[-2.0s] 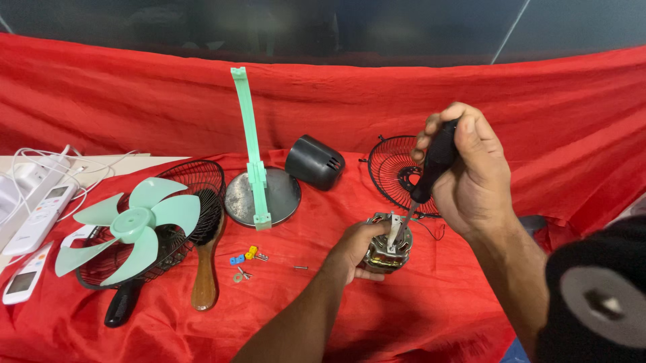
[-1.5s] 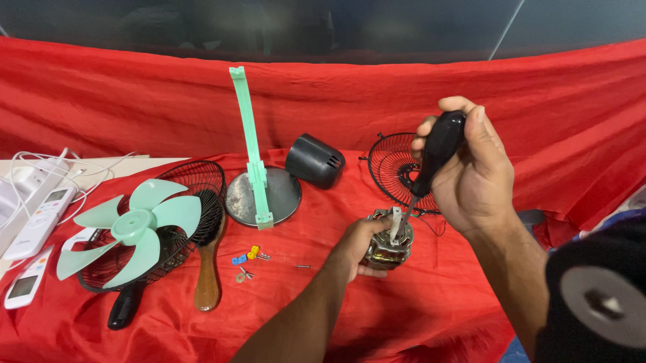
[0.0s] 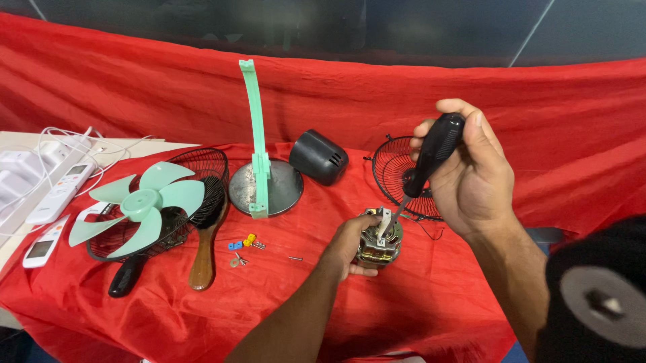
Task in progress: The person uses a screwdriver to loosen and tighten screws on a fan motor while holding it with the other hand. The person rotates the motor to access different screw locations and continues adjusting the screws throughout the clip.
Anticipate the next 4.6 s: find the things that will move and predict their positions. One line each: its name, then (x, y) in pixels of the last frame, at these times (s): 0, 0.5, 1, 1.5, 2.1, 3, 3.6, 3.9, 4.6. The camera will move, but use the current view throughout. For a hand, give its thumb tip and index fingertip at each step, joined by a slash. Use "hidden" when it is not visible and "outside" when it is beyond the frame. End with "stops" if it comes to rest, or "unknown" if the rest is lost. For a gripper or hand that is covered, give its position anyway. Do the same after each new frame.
right hand: (478, 116)/(446, 108) (478, 116)/(445, 101) (459, 124)/(439, 103) (457, 122)/(447, 110) (460, 120)/(447, 113) (478, 112)/(445, 102) (473, 112)/(439, 100) (465, 112)/(443, 109) (463, 110)/(447, 105)

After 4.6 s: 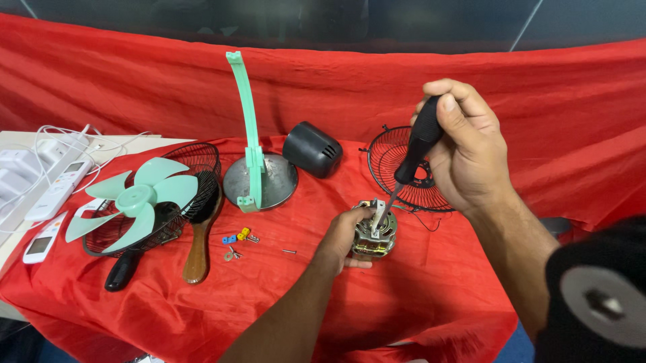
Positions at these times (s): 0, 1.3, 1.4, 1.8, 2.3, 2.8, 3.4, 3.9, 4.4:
right hand: (449, 96)/(433, 91) (450, 100)/(430, 93) (458, 101)/(431, 88) (446, 108)/(436, 95) (461, 101)/(433, 88) (455, 101)/(424, 86) (458, 102)/(426, 92) (439, 105)/(424, 101) (457, 101)/(431, 98)

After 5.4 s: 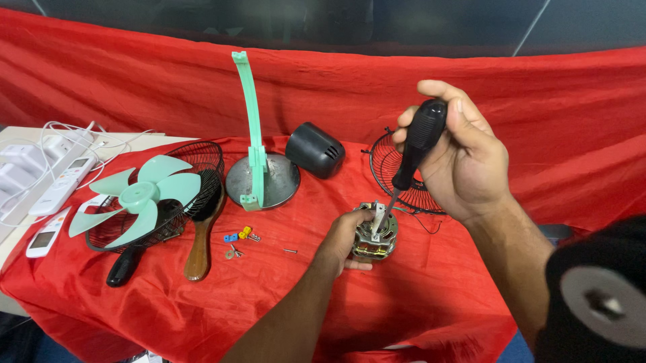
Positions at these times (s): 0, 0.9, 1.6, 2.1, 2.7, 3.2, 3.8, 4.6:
black-handled screwdriver: (407, 171) (406, 171) (405, 172) (410, 171) (432, 167) (427, 223) (426, 270) (422, 258)
right hand: (458, 102)/(425, 91) (447, 102)/(425, 102) (447, 106)/(427, 101) (452, 100)/(429, 93) (513, 90)/(460, 88) (423, 170)/(411, 166) (396, 237)/(398, 213) (387, 194)/(385, 195)

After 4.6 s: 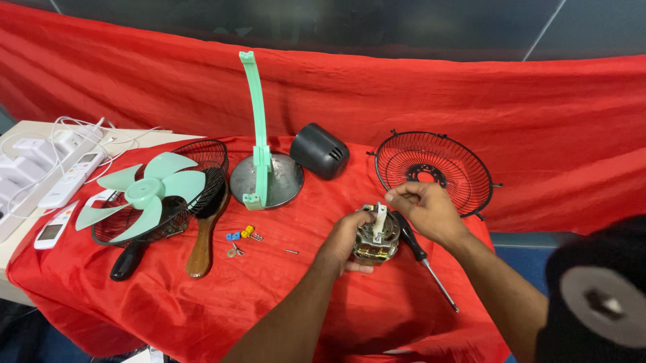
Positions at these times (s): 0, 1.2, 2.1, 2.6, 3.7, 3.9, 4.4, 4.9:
right hand: (390, 197)/(388, 197) (387, 205)/(384, 199) (387, 207)/(384, 203) (392, 212)/(380, 201) (388, 211)/(383, 206) stops

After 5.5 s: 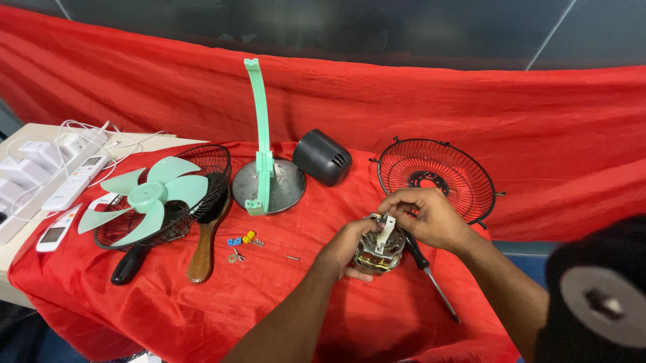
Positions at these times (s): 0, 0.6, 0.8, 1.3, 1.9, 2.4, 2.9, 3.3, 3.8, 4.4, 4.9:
right hand: (393, 215)/(382, 211) (385, 217)/(385, 212) (389, 214)/(388, 208) (394, 220)/(381, 207) (390, 217)/(387, 211) (390, 217)/(388, 216) (390, 216)/(386, 209) (397, 217)/(381, 200) (390, 217)/(400, 215) (398, 225)/(392, 219) (392, 217)/(408, 228)

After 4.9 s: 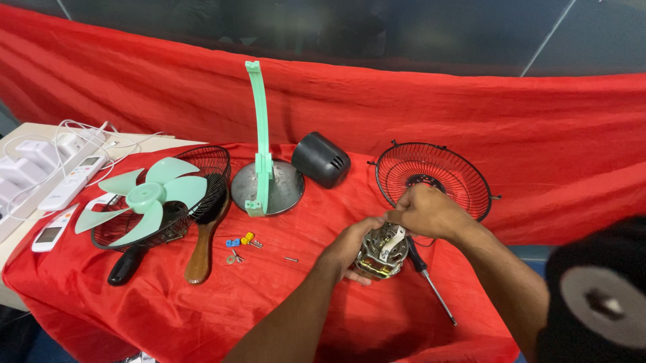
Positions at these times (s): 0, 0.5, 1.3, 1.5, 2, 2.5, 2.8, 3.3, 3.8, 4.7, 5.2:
right hand: (391, 219)/(407, 229) (396, 228)/(409, 222) (395, 217)/(410, 229) (392, 221)/(406, 228) (397, 228)/(398, 222) (401, 223)/(396, 215) (394, 235)/(393, 217) (391, 231)/(389, 218) (394, 231)/(390, 219) (388, 220)/(397, 217) (398, 210)/(388, 215)

